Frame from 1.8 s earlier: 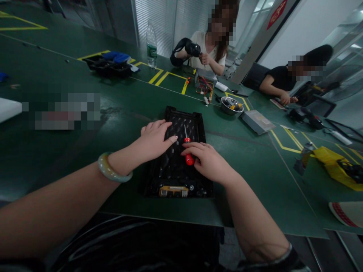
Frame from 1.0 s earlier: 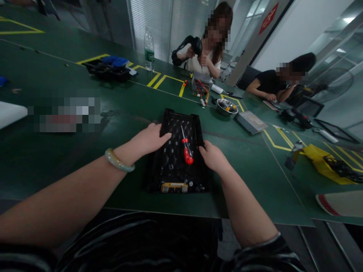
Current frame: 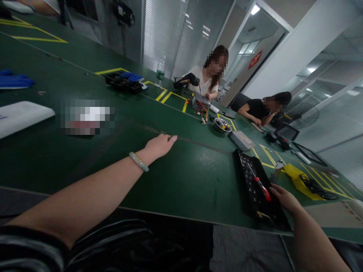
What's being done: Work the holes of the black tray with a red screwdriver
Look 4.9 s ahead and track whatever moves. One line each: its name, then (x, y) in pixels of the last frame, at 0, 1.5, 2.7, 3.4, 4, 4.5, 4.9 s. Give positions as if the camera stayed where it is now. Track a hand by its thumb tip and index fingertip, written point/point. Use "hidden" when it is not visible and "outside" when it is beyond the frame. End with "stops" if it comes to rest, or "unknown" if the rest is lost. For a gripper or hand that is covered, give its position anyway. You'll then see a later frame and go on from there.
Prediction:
black plastic tray: hidden (256, 185) (256, 185) (256, 185) (256, 185) (257, 185) (246, 181)
red and black screwdriver: hidden (261, 185) (261, 185) (261, 185) (261, 185) (261, 184) (250, 176)
small circuit board with USB ports: hidden (264, 215) hidden (258, 195) (257, 193) (258, 194) (242, 184)
left hand: (176, 136)/(172, 140) (176, 141)/(171, 138) (176, 143)/(170, 138) stops

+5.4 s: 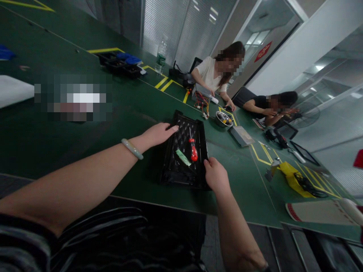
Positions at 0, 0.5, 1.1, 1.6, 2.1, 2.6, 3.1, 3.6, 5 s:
small circuit board with USB ports: (183, 157) (181, 158) (182, 159) (188, 149) (194, 146) (193, 148) (186, 149) (183, 153) (172, 180)
left hand: (179, 126)/(174, 130) (175, 127)/(170, 126) (179, 159)/(179, 156) (186, 151)/(187, 145) (190, 149)/(193, 145) (189, 150)/(192, 152) (189, 145)/(191, 148) (189, 142)/(188, 146) (187, 140)/(187, 140)
right hand: (206, 160)/(205, 167) (198, 166)/(197, 164) (194, 163)/(191, 164) (193, 155)/(195, 150) (191, 149)/(195, 140) (194, 147)/(195, 143) (193, 149)/(191, 142) (190, 154)/(188, 155) (179, 176)/(179, 178)

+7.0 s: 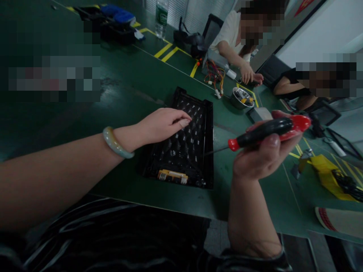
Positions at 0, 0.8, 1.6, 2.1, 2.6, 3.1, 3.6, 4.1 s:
red and black screwdriver: (261, 134) (252, 145) (269, 144) (266, 134) (252, 133) (254, 134) (252, 132) (241, 132)
small circuit board with USB ports: (172, 177) (172, 177) (176, 178) (177, 178) (188, 157) (189, 113) (187, 130) (177, 177)
left hand: (188, 122)/(190, 121) (189, 123)/(190, 124) (178, 173)/(177, 174) (177, 175)/(174, 176) (181, 155)/(180, 156) (185, 112)/(186, 114) (182, 128)/(183, 131) (171, 169)/(166, 173)
right hand: (276, 138)/(280, 106) (252, 151)/(262, 112) (235, 132)/(236, 105) (264, 139)/(284, 121) (252, 134)/(262, 117) (260, 137)/(268, 119) (257, 137)/(268, 120) (244, 133)/(251, 117)

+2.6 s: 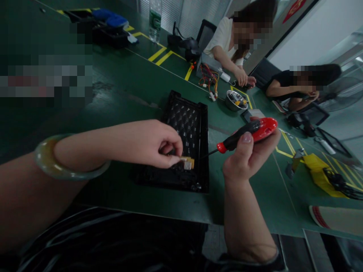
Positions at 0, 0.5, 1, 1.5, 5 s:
red and black screwdriver: (243, 138) (246, 138) (244, 138) (233, 136) (236, 137)
small circuit board with USB ports: (183, 162) (182, 117) (181, 134) (172, 182) (165, 181)
left hand: (175, 160)/(175, 160) (178, 116)/(180, 118) (176, 133)/(177, 135) (166, 174)/(160, 179) (169, 165)/(172, 171)
right hand: (244, 138)/(253, 121) (251, 140)/(259, 123) (249, 140)/(258, 124) (236, 137)/(243, 120) (235, 142)/(243, 123)

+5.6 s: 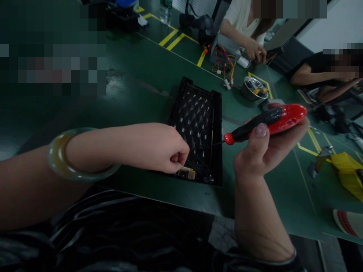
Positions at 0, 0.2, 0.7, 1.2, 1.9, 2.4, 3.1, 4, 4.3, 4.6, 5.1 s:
red and black screwdriver: (261, 126) (260, 126) (260, 126) (244, 131) (209, 88) (212, 89) (213, 89) (215, 92) (231, 128) (234, 132) (270, 127)
small circuit board with USB ports: (184, 172) (184, 173) (180, 174) (178, 170) (174, 168) (173, 169) (174, 171) (179, 172) stops
left hand: (175, 162)/(175, 170) (178, 164)/(177, 169) (178, 163)/(176, 169) (206, 146)/(219, 133) (200, 120)/(200, 120) (201, 120)/(202, 120) (202, 121)/(203, 120) (202, 124)/(204, 121) (203, 141)/(207, 133) (202, 144)/(212, 129) (185, 122)/(196, 130)
right hand: (260, 132)/(270, 110) (262, 130)/(271, 107) (260, 130)/(275, 110) (226, 148)/(256, 113) (181, 167)/(180, 166) (180, 167)/(180, 168) (181, 169)/(181, 170) (198, 135)/(206, 131) (200, 135)/(222, 106) (210, 129)/(217, 126) (265, 112)/(260, 120)

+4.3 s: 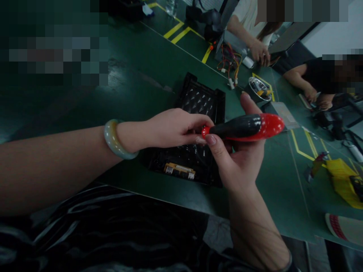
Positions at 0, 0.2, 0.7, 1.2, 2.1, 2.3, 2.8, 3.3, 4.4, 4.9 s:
red and black screwdriver: (237, 129) (241, 133) (279, 130) (284, 129) (265, 140) (257, 142) (256, 141) (263, 166) (251, 143) (251, 143)
left hand: (207, 141)/(211, 132) (205, 144)/(216, 129) (189, 120)/(199, 129) (192, 120)/(197, 124) (173, 152)/(167, 153) (168, 154)/(164, 156) (168, 156)/(166, 152) (170, 155)/(167, 155) stops
right hand: (206, 134)/(229, 105) (217, 128)/(223, 125) (276, 115)/(268, 122) (291, 113)/(281, 123) (253, 130)/(250, 131) (241, 133)/(238, 135) (240, 132)/(239, 136) (221, 162)/(229, 155) (218, 181)/(257, 121) (228, 161)/(253, 113)

